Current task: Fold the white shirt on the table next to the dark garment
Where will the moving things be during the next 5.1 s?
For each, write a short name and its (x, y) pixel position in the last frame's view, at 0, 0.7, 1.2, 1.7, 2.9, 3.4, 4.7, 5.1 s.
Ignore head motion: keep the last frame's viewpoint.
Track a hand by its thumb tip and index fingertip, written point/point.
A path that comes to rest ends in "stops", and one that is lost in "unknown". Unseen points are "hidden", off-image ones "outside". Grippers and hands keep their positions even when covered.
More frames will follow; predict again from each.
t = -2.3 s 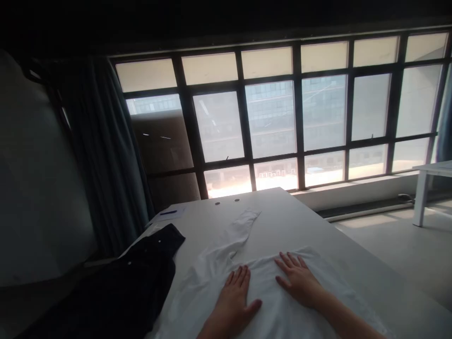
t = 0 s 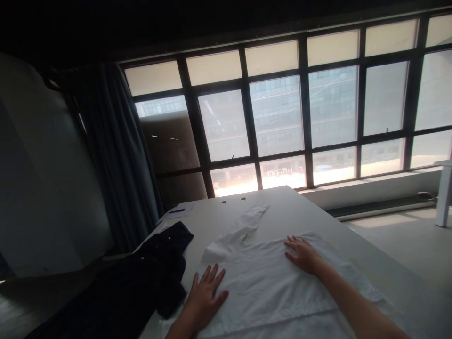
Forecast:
white shirt: (268, 287) (272, 289) (275, 289) (272, 289) (269, 273) (271, 270) (276, 266) (273, 262)
right hand: (288, 253)/(285, 242) (244, 310)/(241, 284) (317, 270)/(316, 252) unknown

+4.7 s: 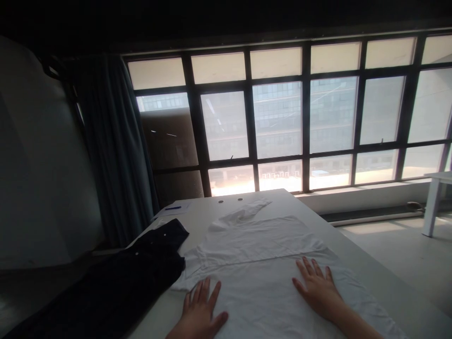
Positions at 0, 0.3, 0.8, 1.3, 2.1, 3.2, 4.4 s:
left hand: (225, 312)/(219, 283) (226, 291)/(220, 268) (212, 284)/(214, 272) outside/(218, 319) outside/(233, 310) (219, 274)/(221, 278) (196, 333)/(200, 309)
right hand: (295, 279)/(298, 261) (290, 266)/(293, 251) (289, 260)/(289, 248) (250, 333)/(238, 336) (263, 292)/(256, 295) unknown

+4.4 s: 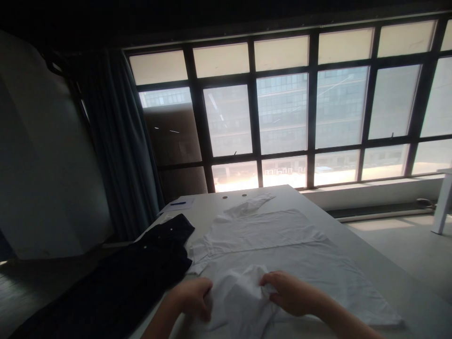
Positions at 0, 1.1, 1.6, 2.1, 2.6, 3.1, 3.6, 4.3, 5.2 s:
white shirt: (273, 265) (274, 272) (272, 272) (274, 275) (276, 282) (276, 280) (275, 281) (274, 280) (278, 267)
left hand: (205, 325)/(208, 301) (197, 333)/(201, 305) (237, 291)/(237, 288) outside/(294, 334) (271, 321)/(273, 309) (254, 304)/(250, 301) (255, 303)/(251, 292) outside/(240, 294) (226, 273)/(226, 278)
right hand: (275, 301)/(261, 287) (291, 257)/(285, 243) (279, 263)/(272, 243) (284, 261)/(288, 264) (290, 260)/(284, 256) (314, 242)/(317, 235) (307, 243)/(306, 231) (305, 248)/(307, 239) (290, 254)/(287, 247)

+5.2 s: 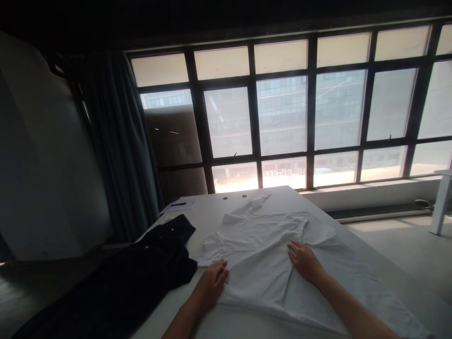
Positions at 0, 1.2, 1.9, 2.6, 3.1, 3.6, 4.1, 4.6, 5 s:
left hand: (228, 272)/(229, 276) (226, 274)/(217, 289) (212, 297)/(208, 298) (218, 298)/(210, 302) (209, 312)/(204, 313) (202, 315)/(201, 314) (202, 316)/(202, 309) outside/(276, 295) (269, 335)/(278, 309)

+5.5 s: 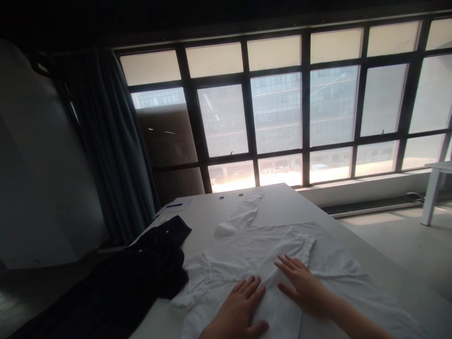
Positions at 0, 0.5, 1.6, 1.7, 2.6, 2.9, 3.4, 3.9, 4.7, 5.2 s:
left hand: (268, 335)/(267, 287) outside/(267, 290) (266, 337)/(271, 297) (266, 337)/(271, 298) (273, 333)/(282, 316) outside/(288, 323) (274, 330)/(285, 315) (275, 337)/(282, 318) (269, 327)/(277, 313) outside/(236, 310)
right hand: (280, 286)/(275, 266) (286, 274)/(288, 255) (279, 243)/(278, 243) (278, 241)/(276, 242) (285, 242)/(289, 231) (285, 239)/(287, 229) (277, 242)/(281, 238) (270, 243)/(278, 232) (272, 258)/(275, 243) (288, 248)/(293, 235)

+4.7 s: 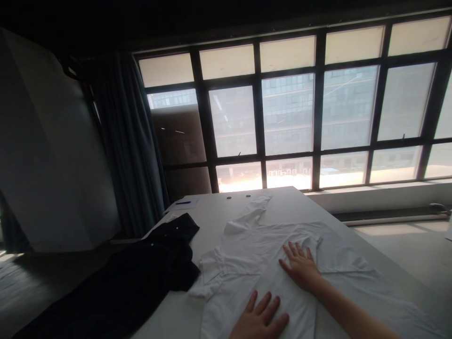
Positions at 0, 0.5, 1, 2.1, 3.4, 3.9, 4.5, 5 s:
white shirt: (286, 278) (289, 282) (282, 290) stops
left hand: (278, 332)/(287, 319) outside/(245, 311) (235, 315)/(236, 305) (231, 246)/(233, 244) (237, 254)/(238, 244) (237, 255)/(237, 255) (237, 254)/(234, 254) (222, 228)/(223, 232)
right hand: (281, 262)/(284, 247) (298, 253)/(303, 240) (304, 279)/(304, 273) (261, 259)/(262, 266) stops

